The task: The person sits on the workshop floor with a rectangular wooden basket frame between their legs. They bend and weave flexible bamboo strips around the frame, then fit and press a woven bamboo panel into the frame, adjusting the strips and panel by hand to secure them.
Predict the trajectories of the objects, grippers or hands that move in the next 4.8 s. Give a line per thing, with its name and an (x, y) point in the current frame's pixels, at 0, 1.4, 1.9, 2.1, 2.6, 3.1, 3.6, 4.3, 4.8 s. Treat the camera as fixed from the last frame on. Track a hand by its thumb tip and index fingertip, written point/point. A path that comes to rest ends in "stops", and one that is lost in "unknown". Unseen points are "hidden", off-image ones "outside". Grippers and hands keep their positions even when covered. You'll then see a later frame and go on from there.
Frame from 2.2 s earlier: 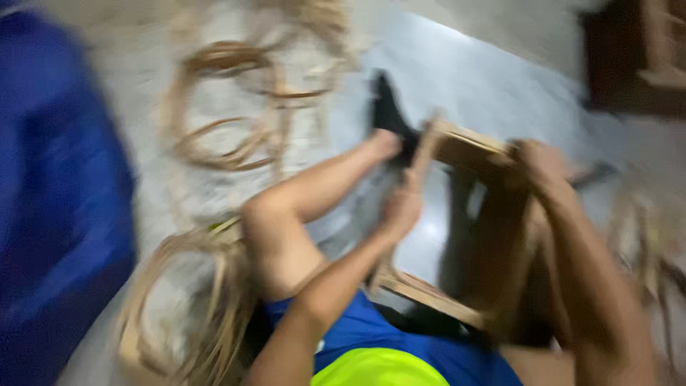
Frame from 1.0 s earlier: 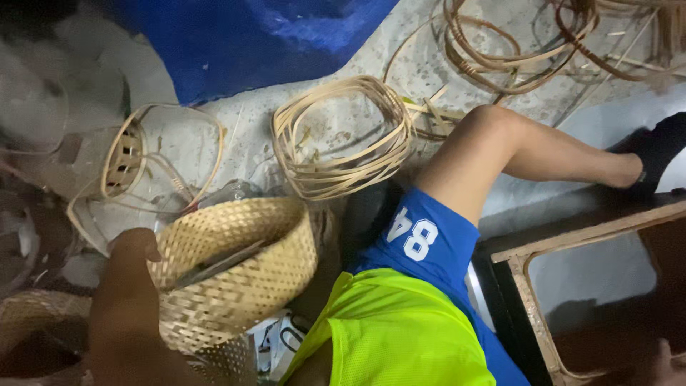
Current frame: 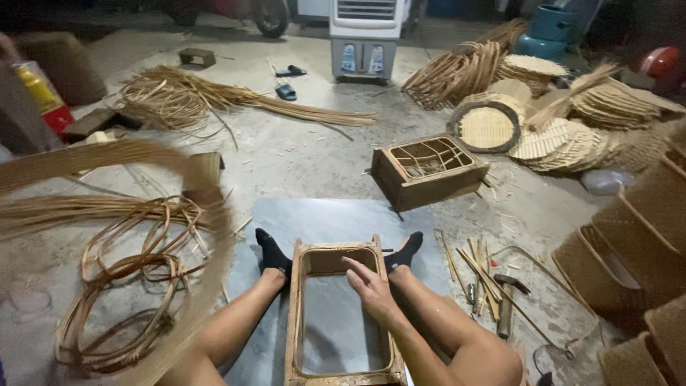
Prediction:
woven bamboo panel loop: (161, 225) (330, 280) (355, 341) (358, 348) (345, 366) (336, 364) (327, 367) (330, 365) (325, 368)
left hand: (299, 250)/(299, 243) (326, 294)/(321, 278) (305, 237)/(292, 223) unknown
right hand: (351, 273)/(349, 255) (368, 276)/(361, 271) (361, 304)/(365, 295) (358, 316)/(359, 297) (339, 385)/outside (339, 360)/(346, 364) (338, 358)/(343, 365) (341, 338)/(347, 342) (351, 336)/(369, 325)

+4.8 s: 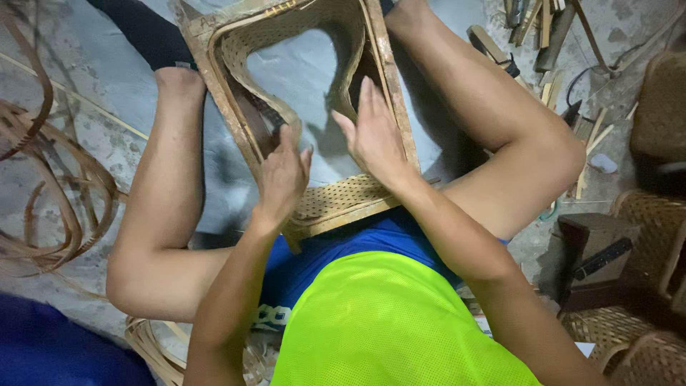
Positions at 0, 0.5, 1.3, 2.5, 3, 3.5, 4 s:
rectangular wooden basket frame: (302, 113) (302, 113) (302, 113) (312, 128) (303, 109) (309, 100) (309, 103)
woven bamboo panel loop: (302, 116) (303, 108) (309, 115) (315, 129) (302, 112) (310, 100) (309, 106)
left hand: (311, 149)/(289, 126) (298, 150)/(297, 147) (315, 167)/(305, 154) (278, 159)/(274, 161) (274, 159)/(269, 157) (350, 19)/(341, 9) (373, 24)/(359, 7)
right hand: (333, 112)/(356, 83) (241, 72)/(227, 46) (371, 141)/(370, 127) (304, 217)/(301, 212) (261, 81)/(250, 63) (365, 122)/(377, 113) (368, 130)/(372, 127)

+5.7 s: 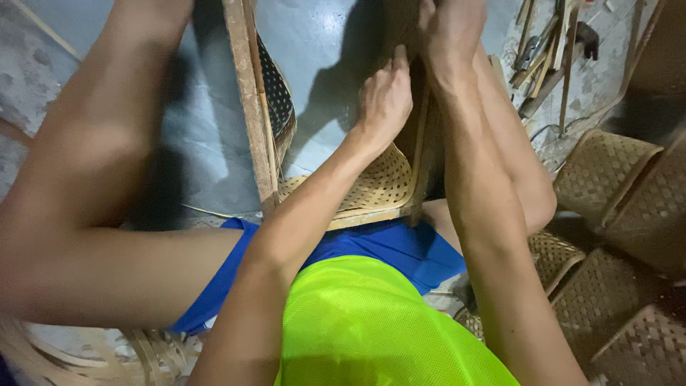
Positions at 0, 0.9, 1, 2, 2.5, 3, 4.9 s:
rectangular wooden basket frame: hidden hidden hidden (310, 102) (312, 121) (315, 118) (325, 117)
woven bamboo panel loop: (338, 107) (329, 105) (328, 105) (300, 105) (296, 122) (312, 129) (330, 131)
left hand: (395, 68)/(396, 37) (323, 108)/(315, 85) (291, 118)/(282, 98) (278, 135)/(278, 122) (272, 128)/(262, 118) (251, 97)/(250, 89) unknown

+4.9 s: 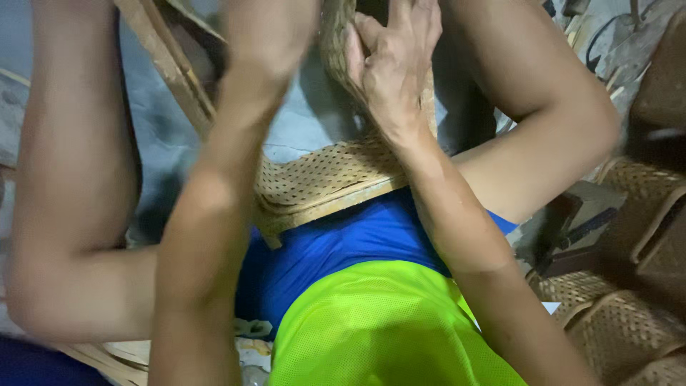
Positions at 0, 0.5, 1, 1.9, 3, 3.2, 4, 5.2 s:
rectangular wooden basket frame: (295, 75) (294, 74) (289, 68) (294, 83) (309, 115) (314, 111) (347, 104) (323, 60)
woven bamboo panel loop: (305, 91) (305, 89) (306, 90) (311, 100) (318, 122) (319, 118) (338, 113) (317, 55)
right hand: (350, 36)/(359, 22) (359, 32)/(372, 10) (378, 3)/outside (409, 121)/(409, 106) (407, 106)/(420, 110) (416, 105)/(430, 105) (412, 90)/(423, 87) unknown

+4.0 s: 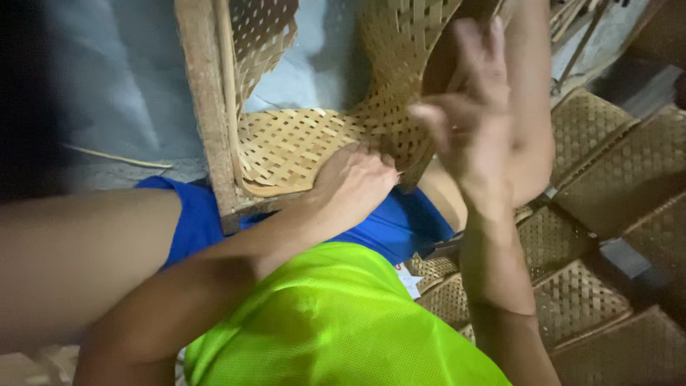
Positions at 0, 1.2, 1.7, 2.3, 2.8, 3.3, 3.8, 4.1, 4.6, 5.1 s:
rectangular wooden basket frame: (316, 70) (307, 8) (322, 1) (355, 4) (355, 4) (314, 30) (312, 52) (312, 50) outside outside
woven bamboo panel loop: (327, 91) (324, 13) (333, 17) (338, 9) (338, 9) (306, 50) (297, 72) (300, 70) (315, 22) outside
left hand: (374, 182)/(372, 176) (374, 194)/(360, 173) (374, 182)/(362, 164) (229, 343)/(235, 316) (134, 169)/(153, 154) (369, 192)/(354, 174) (367, 192)/(355, 173) (367, 188)/(355, 174) (369, 186)/(357, 155) outside

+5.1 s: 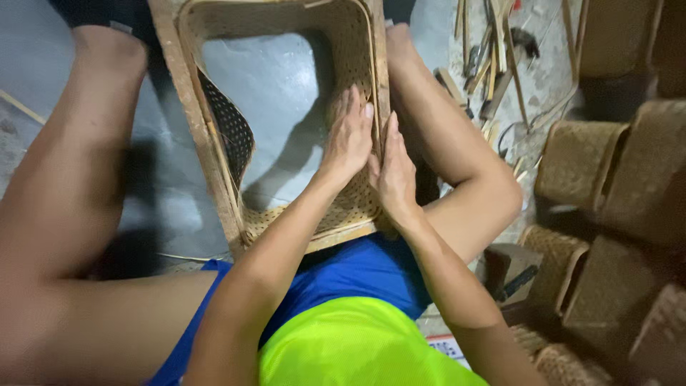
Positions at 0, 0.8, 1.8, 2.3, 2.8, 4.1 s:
rectangular wooden basket frame: (289, 118) (285, 139) (263, 131) (274, 130) (285, 116) (292, 109)
woven bamboo panel loop: (292, 120) (254, 153) (251, 135) (264, 136) (289, 120) (303, 117)
left hand: (365, 106)/(348, 85) (239, 147)/(235, 144) (234, 159)/(228, 158) (232, 156)/(175, 126) (284, 182)/(267, 158) (364, 88)/(354, 80)
right hand: (370, 155)/(395, 113) (263, 216)/(255, 213) (229, 126)/(222, 112) (209, 125)/(197, 128) (324, 95)/(313, 70) (374, 22)/(377, 16)

